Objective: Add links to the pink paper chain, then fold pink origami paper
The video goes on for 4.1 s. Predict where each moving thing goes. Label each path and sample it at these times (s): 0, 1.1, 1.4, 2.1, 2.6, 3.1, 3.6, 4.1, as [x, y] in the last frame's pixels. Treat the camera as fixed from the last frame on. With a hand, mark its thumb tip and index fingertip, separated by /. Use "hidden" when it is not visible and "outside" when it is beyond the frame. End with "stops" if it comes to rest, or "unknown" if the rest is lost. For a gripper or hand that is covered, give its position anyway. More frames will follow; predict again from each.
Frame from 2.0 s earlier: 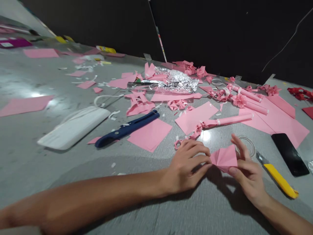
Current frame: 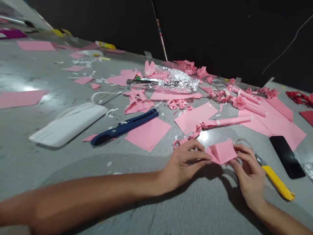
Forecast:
folded pink origami paper: [223, 153] [220, 153] [217, 157] [218, 154] [217, 164] [216, 158] [221, 157] [221, 162]
left hand: [210, 160]/[213, 160] [212, 155]/[211, 152] [210, 157]/[212, 158] [208, 155]/[209, 157] [209, 169]/[213, 171] [209, 160]/[211, 163] [211, 165]/[214, 166] [209, 164]/[213, 163]
right hand: [232, 160]/[231, 157] [230, 161]/[228, 155] [225, 163]/[220, 157] [230, 160]/[227, 157] [225, 162]/[219, 160] [225, 170]/[223, 164] [230, 158]/[228, 147] [225, 160]/[224, 150]

